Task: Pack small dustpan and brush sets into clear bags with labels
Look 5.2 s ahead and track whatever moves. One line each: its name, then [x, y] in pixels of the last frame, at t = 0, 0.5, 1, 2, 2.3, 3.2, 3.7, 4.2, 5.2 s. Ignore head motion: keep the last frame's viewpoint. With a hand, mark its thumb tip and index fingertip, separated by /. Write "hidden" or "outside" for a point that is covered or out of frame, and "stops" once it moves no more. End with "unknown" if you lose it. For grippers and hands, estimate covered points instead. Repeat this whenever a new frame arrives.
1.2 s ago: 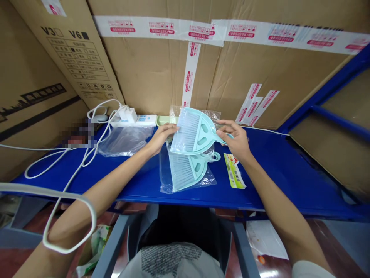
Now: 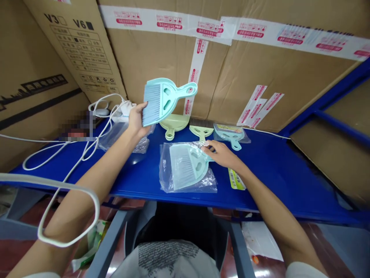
light blue hand brush: [164, 100] [171, 109] [187, 157] [184, 167] stops
light blue dustpan: [164, 98] [171, 107] [190, 161] [184, 172] stops
light blue hand brush: [192, 164] [196, 166] [257, 113] [244, 114] [243, 116] [202, 139] [200, 139] [176, 114] [181, 161]
light blue dustpan: [193, 166] [196, 169] [255, 114] [244, 115] [243, 117] [204, 139] [201, 138] [178, 114] [184, 164]
clear plastic bag: [187, 168] [188, 172] [268, 100] [237, 110] [235, 111] [196, 142] [195, 140] [225, 120] [213, 126]
clear plastic bag: [188, 171] [192, 172] [265, 107] [239, 113] [237, 114] [197, 144] [195, 143] [226, 123] [213, 128]
left hand: [148, 102]/[151, 101] [154, 108]/[154, 108] [176, 145]/[179, 138] [202, 143]/[204, 143] [202, 144]/[203, 144] [182, 125]/[179, 119] [185, 132]/[183, 134] [160, 111]/[162, 113] [174, 153]/[168, 153]
right hand: [200, 148]/[204, 152] [202, 150]/[203, 139] [256, 116]/[256, 118] [253, 118]/[258, 118] [251, 118]/[255, 117] [215, 134]/[224, 135] [215, 132]/[223, 135] [252, 119]/[255, 122] [235, 120]/[239, 123]

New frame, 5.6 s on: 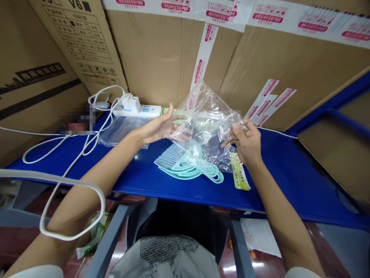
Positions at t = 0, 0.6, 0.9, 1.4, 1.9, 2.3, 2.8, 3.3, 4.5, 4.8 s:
light blue hand brush: [184, 161] [184, 161] [184, 161] [184, 161] [184, 161] [184, 161] [184, 161] [184, 161] [182, 156] [192, 125]
light blue dustpan: [186, 166] [186, 166] [186, 166] [186, 166] [186, 166] [186, 166] [186, 166] [186, 166] [183, 163] [191, 132]
clear plastic bag: [207, 126] [210, 130] [209, 128] [205, 123] [183, 109] [130, 128] [128, 130] [126, 133] [120, 128] [120, 128]
clear plastic bag: [208, 129] [209, 132] [208, 130] [203, 125] [182, 113] [129, 129] [128, 132] [126, 135] hidden hidden
left hand: [180, 106]/[188, 123] [186, 126]/[185, 107] [192, 128]/[187, 111] [191, 128]/[184, 92] [173, 119]/[173, 90] [128, 125]/[128, 114] [131, 120]/[128, 111] [141, 139]/[143, 125] [176, 127]/[178, 130] [161, 107]/[161, 114]
right hand: [232, 123]/[236, 126] [223, 132]/[243, 107] [228, 132]/[256, 106] [218, 142]/[226, 109] [219, 147]/[233, 106] [216, 144]/[223, 110] [212, 145]/[215, 117] [211, 145]/[208, 128] [191, 168]/[185, 160] [200, 145]/[200, 141]

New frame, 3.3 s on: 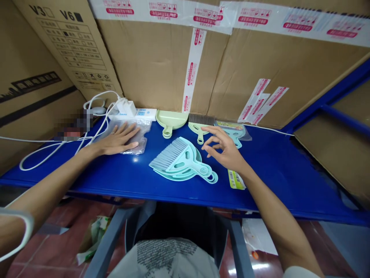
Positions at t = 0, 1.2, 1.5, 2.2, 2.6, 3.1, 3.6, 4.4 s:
light blue hand brush: [180, 162] [180, 162] [180, 162] [180, 162] [180, 162] [182, 166] [177, 108] [184, 98]
light blue dustpan: [180, 177] [180, 177] [180, 177] [180, 177] [180, 177] [181, 172] [174, 113] [173, 117]
light blue hand brush: [178, 159] [175, 158] [182, 127] [161, 112] [178, 156] [181, 159] [177, 102] [184, 94]
light blue dustpan: [181, 164] [177, 165] [182, 134] [165, 118] [166, 118] [166, 118] [166, 118] hidden
left hand: [137, 143]/[139, 129] [169, 130]/[171, 132] [153, 111]/[154, 118] [157, 127]/[153, 118] [155, 122]/[152, 114] [168, 135]/[166, 134] [170, 137]/[165, 123] [170, 132]/[169, 124]
right hand: [203, 146]/[199, 129] [185, 170]/[179, 162] [192, 146]/[193, 143] [163, 123]/[163, 119] [189, 169]/[191, 165] [192, 176]/[191, 172] [178, 121]/[181, 119] [181, 110]/[184, 107]

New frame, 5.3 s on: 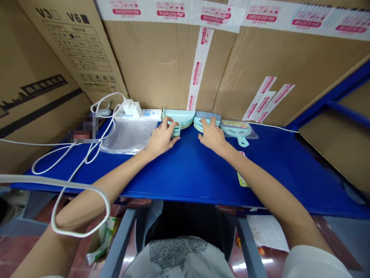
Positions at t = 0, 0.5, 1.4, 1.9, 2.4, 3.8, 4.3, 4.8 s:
light blue hand brush: [237, 130] [237, 130] [237, 130] [239, 130] [261, 115] [161, 99] hidden hidden
light blue dustpan: [237, 131] [237, 131] [237, 131] [239, 130] [260, 117] [161, 100] hidden hidden
clear plastic bag: [239, 130] [239, 130] [239, 130] [240, 129] [254, 113] [225, 120] [138, 129] [130, 134]
yellow-green paper label: [235, 124] [235, 124] [235, 124] [237, 124] [247, 100] [138, 96] hidden hidden
left hand: [178, 138]/[178, 126] [178, 138]/[177, 123] [178, 137]/[177, 121] [183, 137]/[173, 117] [176, 126]/[175, 118] [141, 100]/[146, 99] unknown
right hand: [201, 135]/[202, 123] [199, 137]/[202, 121] [230, 136]/[244, 128] [243, 136]/[247, 127] [271, 127]/[278, 105] [244, 121]/[241, 127] [169, 114]/[166, 114] [150, 122]/[149, 115]

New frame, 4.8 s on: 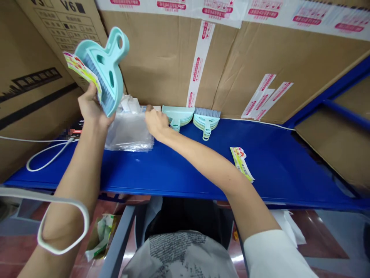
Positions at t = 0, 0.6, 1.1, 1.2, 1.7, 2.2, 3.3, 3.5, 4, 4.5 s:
light blue hand brush: hidden [107, 73] [111, 73] [114, 77] [114, 79] [117, 79] [118, 79] [119, 79] [122, 82] [132, 89]
light blue dustpan: hidden [110, 74] [113, 75] [116, 79] [117, 79] [119, 80] [120, 80] [121, 81] [124, 83] [133, 90]
clear plastic bag: [129, 130] [126, 129] [130, 135] [129, 136] [131, 131] [137, 130] [140, 131] [140, 131] [137, 131] [134, 133]
yellow-green paper label: hidden [87, 73] [89, 74] [94, 76] [95, 75] [98, 76] [98, 77] [99, 76] [101, 78] [113, 83]
right hand: [149, 118]/[149, 111] [131, 127]/[121, 112] [119, 150]/[122, 130] [120, 148]/[123, 131] [124, 148]/[116, 135] [127, 144]/[123, 138] unknown

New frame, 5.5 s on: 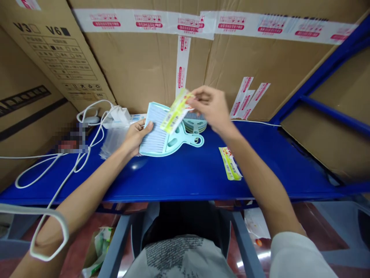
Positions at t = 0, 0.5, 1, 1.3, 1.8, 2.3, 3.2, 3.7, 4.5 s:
light blue hand brush: [166, 132] [161, 126] [162, 126] [162, 126] [162, 124] [158, 114] [195, 117] [195, 120] [195, 120]
light blue dustpan: [167, 134] [163, 126] [164, 126] [165, 126] [163, 126] [161, 121] [167, 119] stops
yellow-green paper label: [177, 110] [230, 160] [231, 163] [227, 163] [227, 163] [227, 163] [227, 163] [227, 163] [215, 162]
stack of yellow-green paper labels: [231, 164] [231, 164] [231, 164] [231, 164] [231, 164] [231, 164] [231, 164] [231, 164] [216, 164]
left hand: [156, 121]/[156, 123] [150, 116]/[150, 119] [151, 116]/[151, 120] [153, 118]/[152, 121] [145, 111]/[152, 119] [159, 127]/[158, 126] [163, 132]/[165, 129] [163, 133]/[166, 126] [164, 134]/[165, 125]
right hand: [185, 100]/[190, 101] [225, 149]/[226, 146] [223, 153]/[224, 147] [219, 144]/[221, 137] [174, 137]/[170, 133] [158, 119]/[162, 117] [189, 122]/[193, 114] [194, 130]/[198, 122] [225, 172]/[225, 149]

